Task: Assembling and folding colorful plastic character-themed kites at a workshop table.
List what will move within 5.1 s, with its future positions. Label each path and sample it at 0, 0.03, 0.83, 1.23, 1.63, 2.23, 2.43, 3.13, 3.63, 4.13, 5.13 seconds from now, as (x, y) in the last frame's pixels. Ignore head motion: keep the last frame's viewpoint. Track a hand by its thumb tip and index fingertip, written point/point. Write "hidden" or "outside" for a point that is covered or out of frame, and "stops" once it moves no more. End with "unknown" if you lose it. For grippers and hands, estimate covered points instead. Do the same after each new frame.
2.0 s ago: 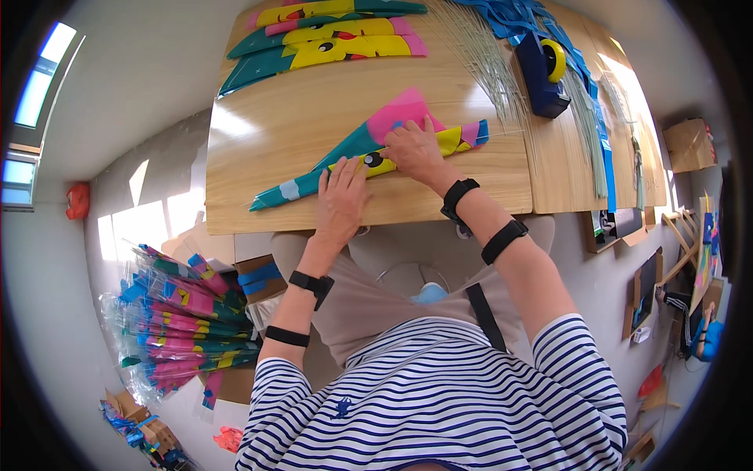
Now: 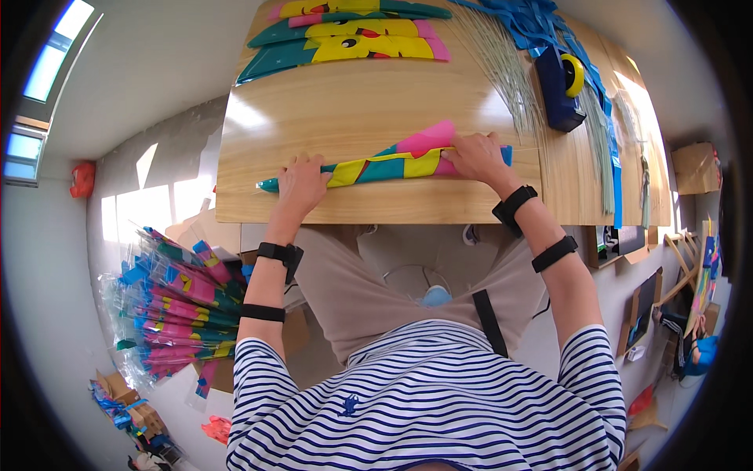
left hand: (325, 175)/(319, 167) (324, 175)/(318, 165) (412, 209)/(405, 173) (305, 185)/(290, 159) (410, 206)/(408, 176) (414, 209)/(408, 178) (417, 210)/(409, 178) (418, 210)/(411, 177) (427, 206)/(428, 177) (432, 198)/(432, 177) (427, 187)/(430, 178)
right hand: (445, 153)/(457, 147) (445, 153)/(456, 147) (418, 208)/(423, 166) (419, 213)/(428, 170) (416, 213)/(425, 171) (468, 212)/(490, 176) (472, 174)/(481, 148) (452, 189)/(448, 184) (448, 196)/(446, 186) (448, 185)/(446, 178) (454, 172)/(453, 167)

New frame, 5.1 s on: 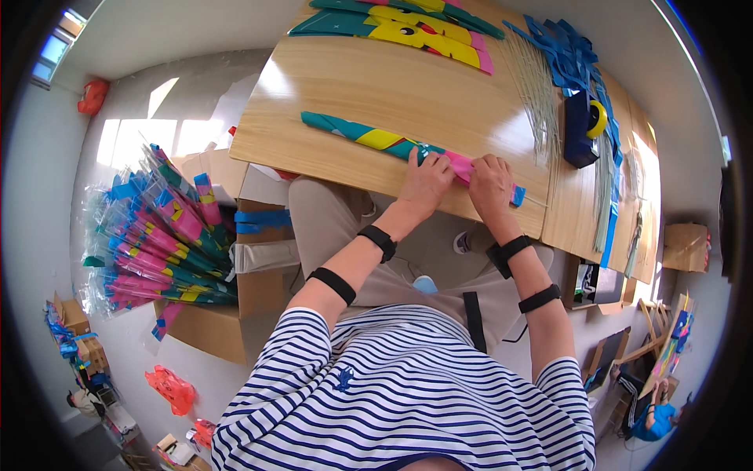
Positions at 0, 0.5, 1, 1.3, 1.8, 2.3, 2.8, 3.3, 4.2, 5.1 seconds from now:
teal, yellow and pink kite: (414, 151) (414, 149) (424, 142) (429, 140) (427, 140) (450, 108) (414, 84) (492, 114) (458, 111) (416, 130)
clear plastic sleeve: hidden hidden (264, 255) (263, 255) (246, 256) (200, 142) (364, 93) (364, 92) (364, 112) (351, 106)
left hand: (443, 180)/(448, 172) (362, 172)/(357, 153) (254, 267)/(238, 261) (248, 263)/(239, 260) (216, 260)/(216, 260) (173, 147)/(180, 147) (392, 130)/(386, 129) (373, 134)/(369, 108) (389, 141)/(397, 140) (399, 141)/(399, 120)
right hand: (471, 173)/(471, 168) (470, 174)/(476, 159) (482, 171)/(490, 160) (487, 171)/(492, 161) (485, 171)/(488, 159) (482, 163)/(477, 157) (449, 149)/(440, 127) (505, 183)/(501, 164) (480, 186)/(474, 164) (463, 192)/(459, 184)

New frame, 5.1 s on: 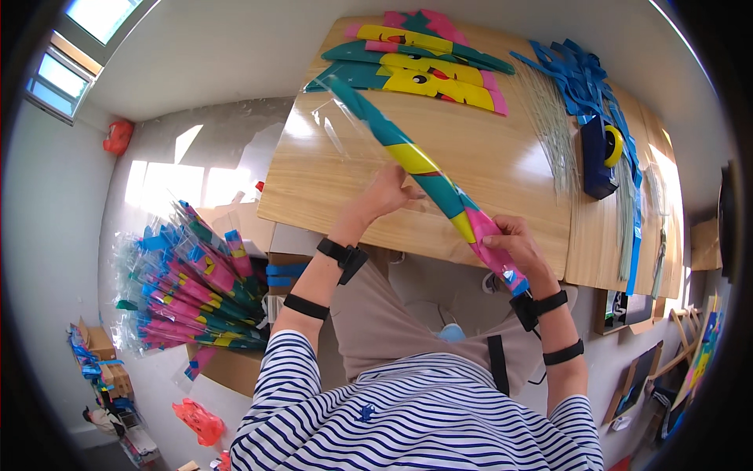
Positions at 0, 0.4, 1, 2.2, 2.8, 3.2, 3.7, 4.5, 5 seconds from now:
teal, yellow and pink kite: (435, 186) (460, 182) (575, 188) (524, 291) (522, 309) (516, 308) (510, 305) (499, 297) (462, 266)
clear plastic sleeve: (371, 165) (372, 186) (394, 195) (376, 185) (381, 177) (382, 177) (379, 172) (392, 188) (409, 212)
left hand: (420, 197)/(418, 175) (377, 180)/(360, 148) (429, 218)/(432, 200) (413, 218)/(411, 204) (427, 227)/(428, 210) (427, 224)/(433, 214) (426, 220)/(430, 213) (448, 244)/(455, 235) (495, 304)/(502, 297)
right hand: (484, 244)/(480, 236) (486, 239)/(482, 232) (574, 252)/(571, 237) (571, 353)/(572, 350) (565, 363)/(567, 359) (560, 360)/(565, 358) (557, 357)/(559, 353) (545, 346)/(549, 343) (502, 311)/(520, 270)

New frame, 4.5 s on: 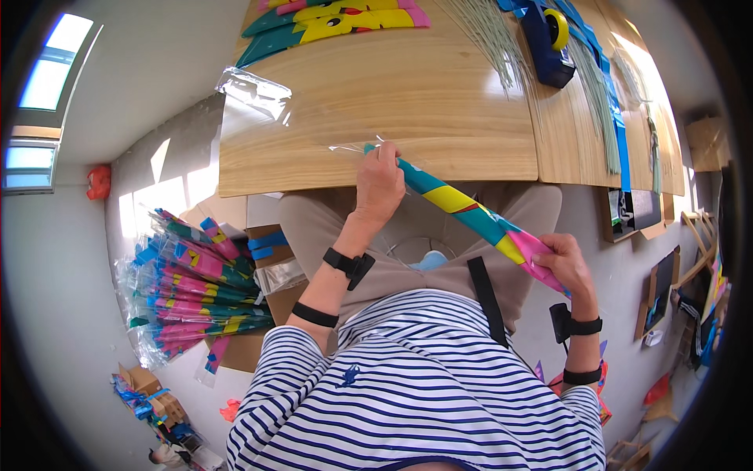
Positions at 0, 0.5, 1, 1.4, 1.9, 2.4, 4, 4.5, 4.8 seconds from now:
teal, yellow and pink kite: (468, 212) (413, 185) (397, 188) (401, 185) (384, 165) (364, 136) (358, 143) stops
clear plastic sleeve: (318, 127) (336, 144) (332, 148) (339, 145) (349, 141) (338, 114) (340, 127) (335, 126) (333, 125)
left hand: (393, 167)/(397, 155) (456, 218)/(460, 209) (389, 170)/(390, 168) (393, 165)/(390, 161) (406, 165)/(405, 163) (417, 165)/(415, 159) (407, 170)/(410, 163) (399, 161)/(400, 154) (400, 163)/(402, 158)
right hand: (535, 260)/(540, 256) (473, 226)/(486, 179) (463, 234)/(475, 183) (520, 263)/(513, 255) (502, 243)/(493, 242) (470, 216)/(467, 211) (464, 211)/(462, 212) (478, 235)/(477, 239) (466, 222)/(467, 226)

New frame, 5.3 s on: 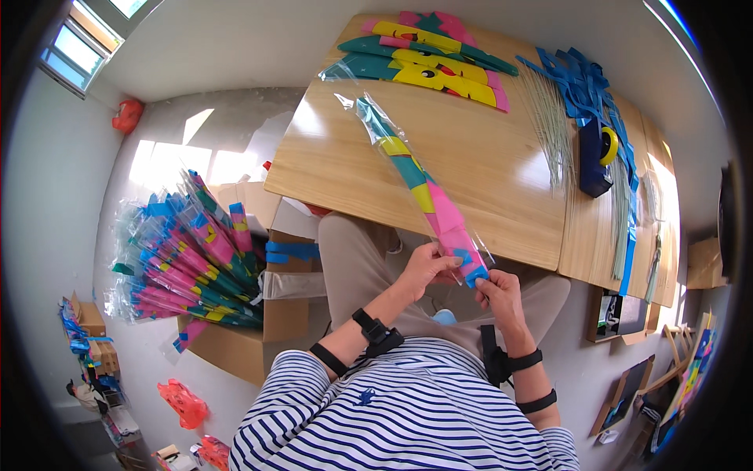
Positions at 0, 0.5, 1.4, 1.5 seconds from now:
teal, yellow and pink kite: (420, 191) (413, 191) (421, 209) (422, 209)
clear plastic sleeve: (406, 165) (397, 170) (405, 195) (406, 195)
left hand: (460, 257)/(458, 251) (455, 267)/(458, 256) (405, 173)/(410, 176) (407, 173)/(411, 176)
right hand: (478, 281)/(478, 291) (484, 280)/(485, 289) (505, 303)/(501, 306) (506, 303)/(502, 307)

